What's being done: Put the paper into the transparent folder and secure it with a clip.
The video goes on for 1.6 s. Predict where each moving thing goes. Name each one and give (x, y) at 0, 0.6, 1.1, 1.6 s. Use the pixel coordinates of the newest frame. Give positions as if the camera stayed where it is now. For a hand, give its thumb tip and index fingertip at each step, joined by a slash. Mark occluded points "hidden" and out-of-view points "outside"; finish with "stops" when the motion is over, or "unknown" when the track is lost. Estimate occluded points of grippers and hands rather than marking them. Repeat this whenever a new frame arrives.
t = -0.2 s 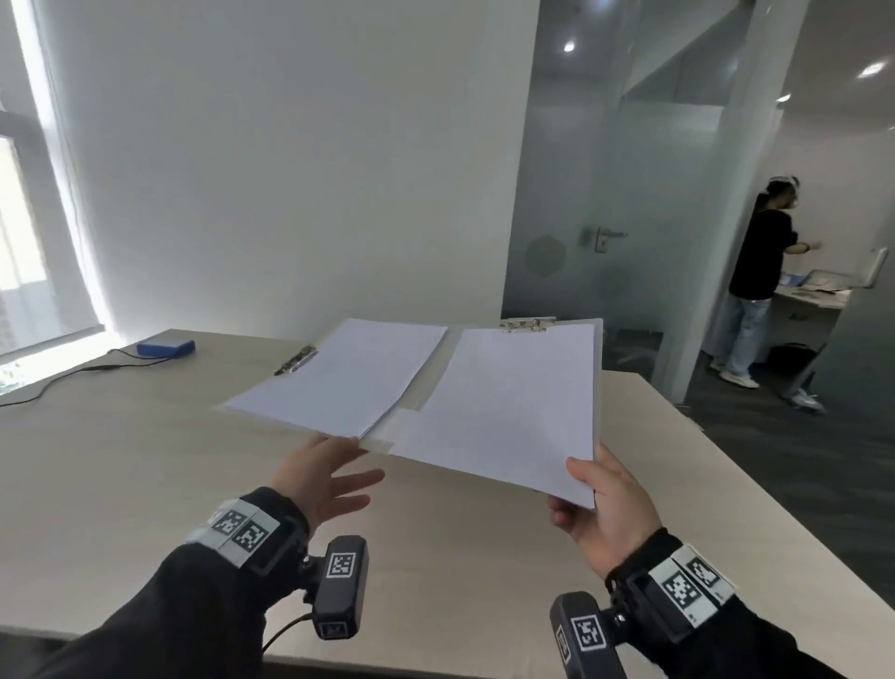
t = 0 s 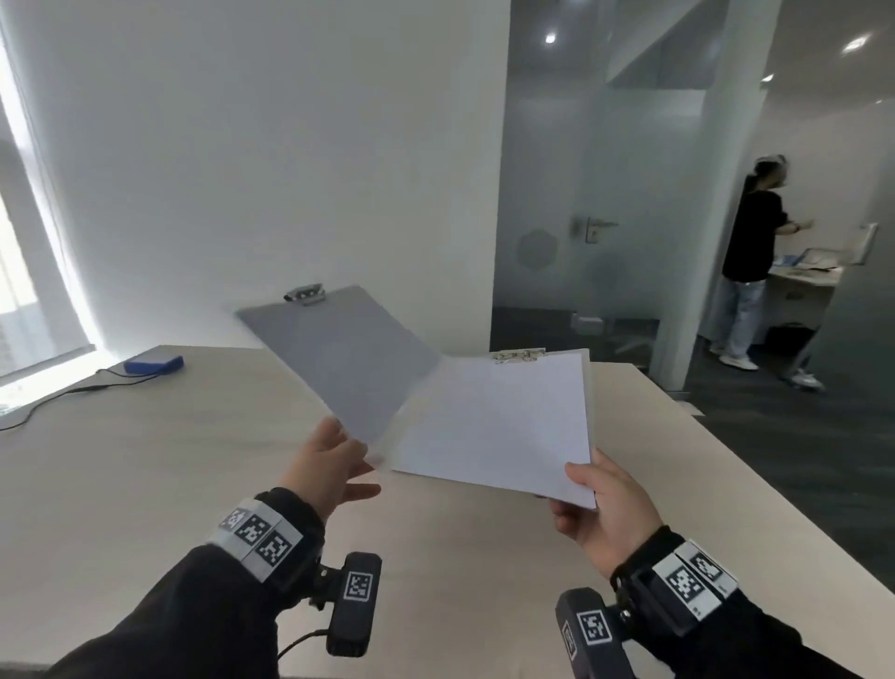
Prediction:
transparent clip folder with white paper: (454, 409) (463, 419) (452, 385) (451, 377)
left hand: (363, 450)/(374, 424) (395, 454)/(403, 450) (405, 404)/(399, 397) (409, 385)/(414, 389)
right hand: (562, 470)/(547, 448) (526, 436)/(505, 447) (509, 422)/(497, 410) (501, 402)/(501, 408)

